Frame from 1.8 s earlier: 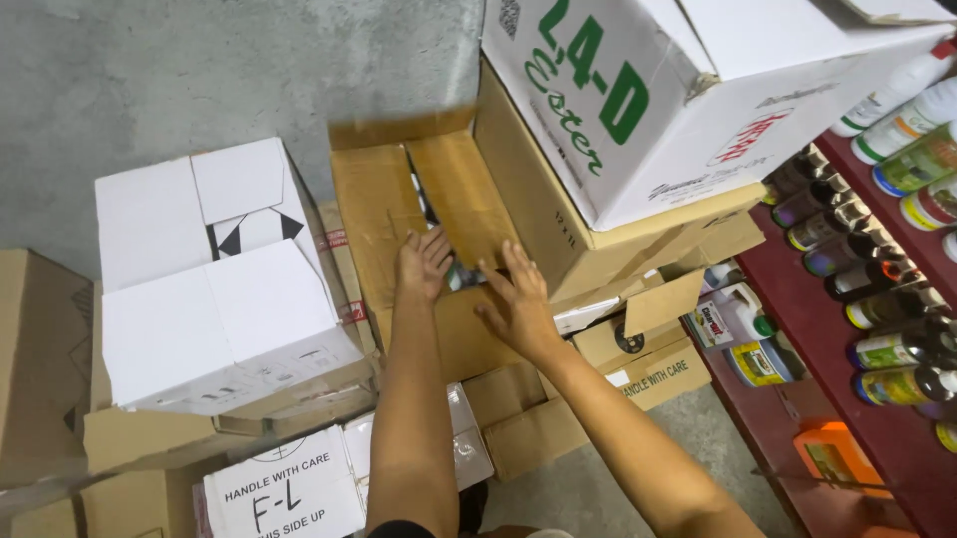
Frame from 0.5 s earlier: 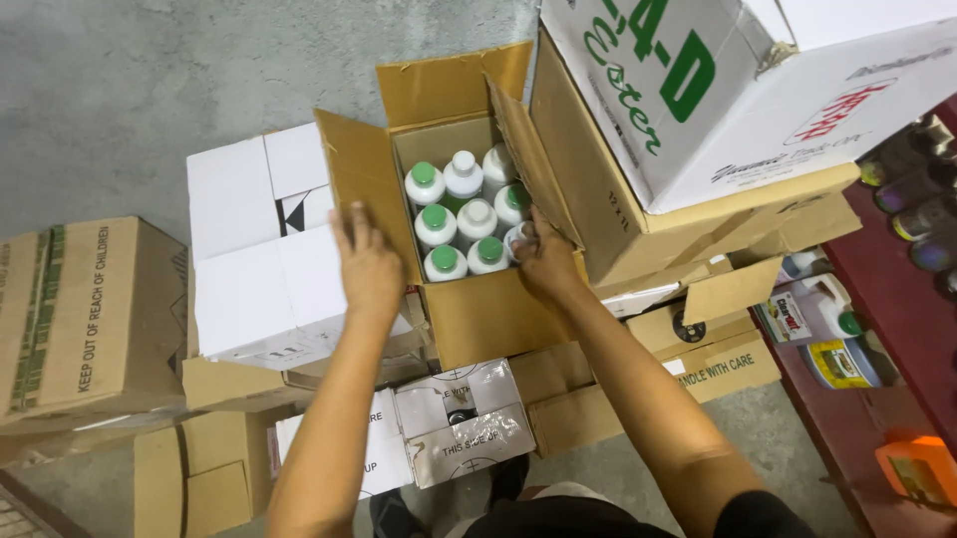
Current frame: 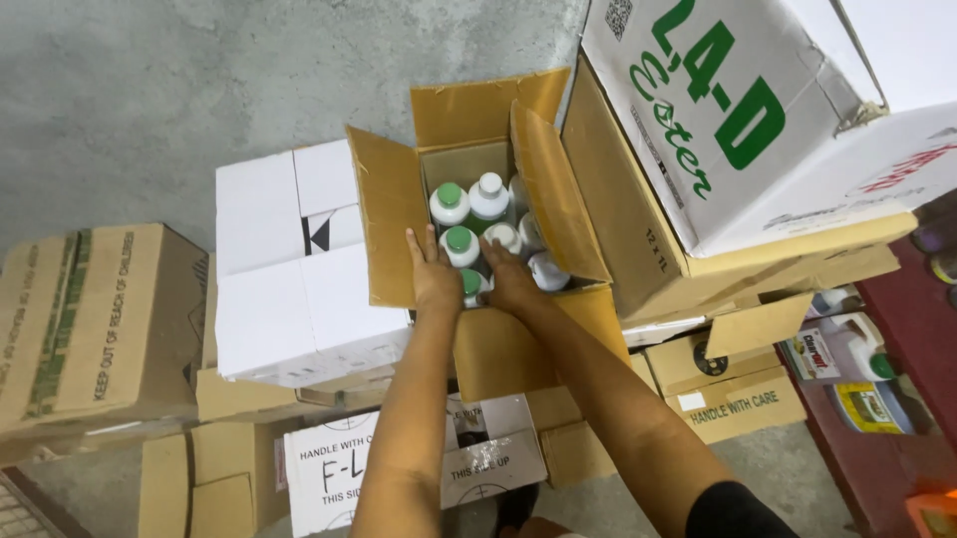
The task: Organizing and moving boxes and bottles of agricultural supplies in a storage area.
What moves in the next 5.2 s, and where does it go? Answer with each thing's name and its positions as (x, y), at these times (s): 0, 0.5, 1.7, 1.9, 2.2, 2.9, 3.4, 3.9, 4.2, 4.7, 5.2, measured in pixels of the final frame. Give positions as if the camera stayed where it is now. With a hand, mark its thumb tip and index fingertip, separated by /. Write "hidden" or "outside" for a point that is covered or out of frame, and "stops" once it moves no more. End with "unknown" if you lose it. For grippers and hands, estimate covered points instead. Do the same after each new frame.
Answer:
brown cardboard box of bottles with yellowish flaps: (486, 224) (474, 247) stops
white bottle with green cap and green label: (470, 288) (466, 280) (276, 526) outside outside hidden hidden hidden hidden hidden hidden
left hand: (452, 282)/(447, 265) (455, 278)/(447, 271) (323, 387)/(358, 332) (252, 467)/(318, 386) outside/(204, 488) outside outside outside outside outside outside
right hand: (480, 299)/(487, 236) (465, 300)/(460, 275) (196, 365)/(298, 285) (24, 516)/(139, 392) outside unknown

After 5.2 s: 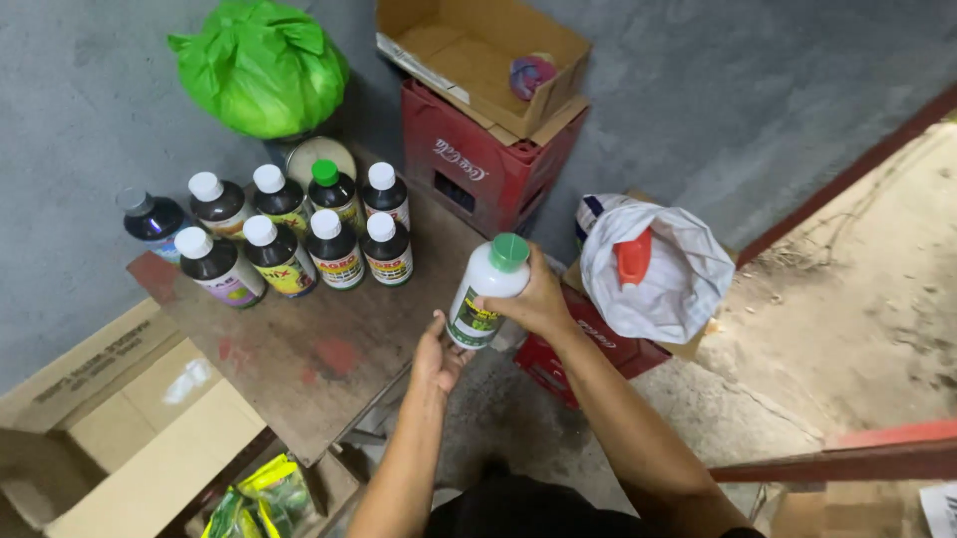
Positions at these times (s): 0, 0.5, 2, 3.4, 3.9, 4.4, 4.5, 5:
white bottle with green cap and green label: (487, 293) (462, 215) (437, 126) hidden hidden hidden hidden hidden
left hand: (439, 312)/(458, 312) (448, 251)/(459, 249) (426, 179)/(439, 174) (846, 400)/(871, 407) outside outside outside outside
right hand: (478, 301)/(505, 244) (450, 225)/(467, 171) (433, 151)/(450, 95) (843, 442)/(951, 509) outside outside outside outside

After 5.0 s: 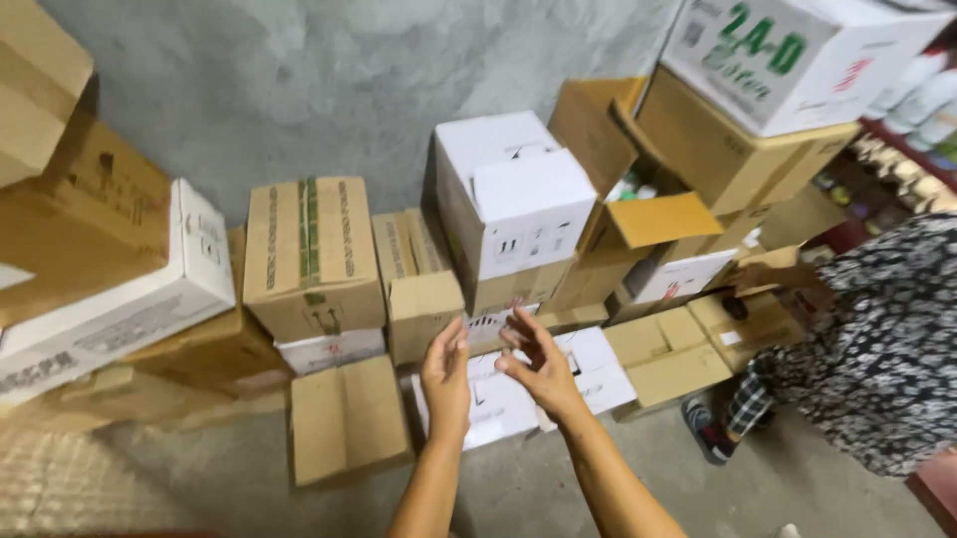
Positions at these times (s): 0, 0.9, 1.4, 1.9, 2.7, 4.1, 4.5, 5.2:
brown cardboard box of bottles with yellowish flaps: (625, 187) (625, 187) (625, 187) (625, 187) (625, 187) (625, 187) (625, 187) (612, 161)
left hand: (462, 344)/(457, 324) (393, 249)/(392, 236) (413, 232)/(413, 218) (470, 223)/(467, 213) (488, 211)/(488, 200) (539, 189)/(535, 175) (601, 168)/(598, 159) (618, 182)/(608, 178)
right hand: (500, 368)/(518, 313) (405, 269)/(430, 229) (422, 248)/(447, 213) (476, 236)/(495, 205) (491, 223)/(516, 195) (541, 207)/(565, 181) (604, 186)/(640, 168) (609, 200)/(607, 191)

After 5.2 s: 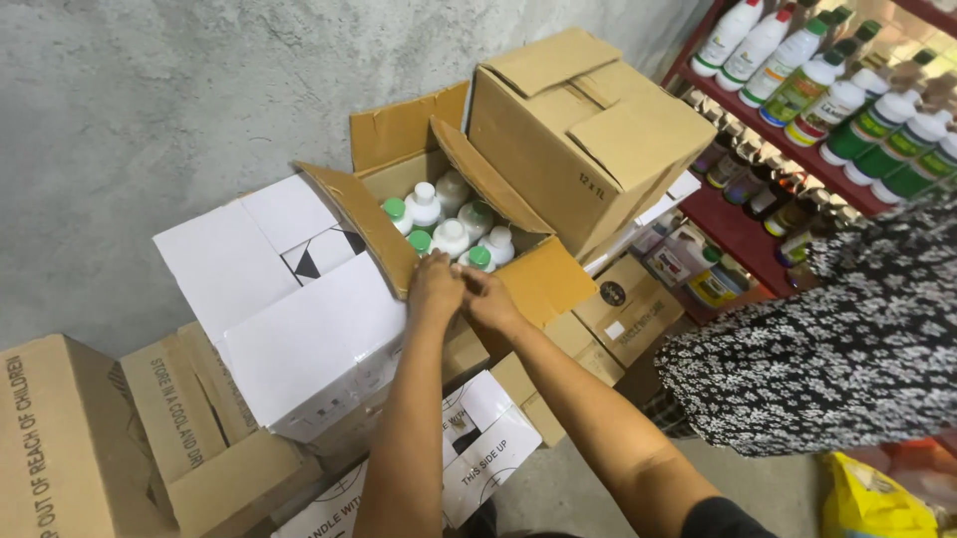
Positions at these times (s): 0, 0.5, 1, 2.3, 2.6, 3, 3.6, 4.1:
white cardboard box with black diamond mark: (287, 303) (287, 303) (325, 272) outside outside outside outside outside
left hand: (460, 265)/(446, 254) (464, 285)/(454, 277) (321, 331)/(254, 324) outside outside outside outside outside
right hand: (453, 290)/(449, 273) (468, 300)/(457, 275) (429, 297)/(433, 296) outside/(11, 436) outside outside outside outside

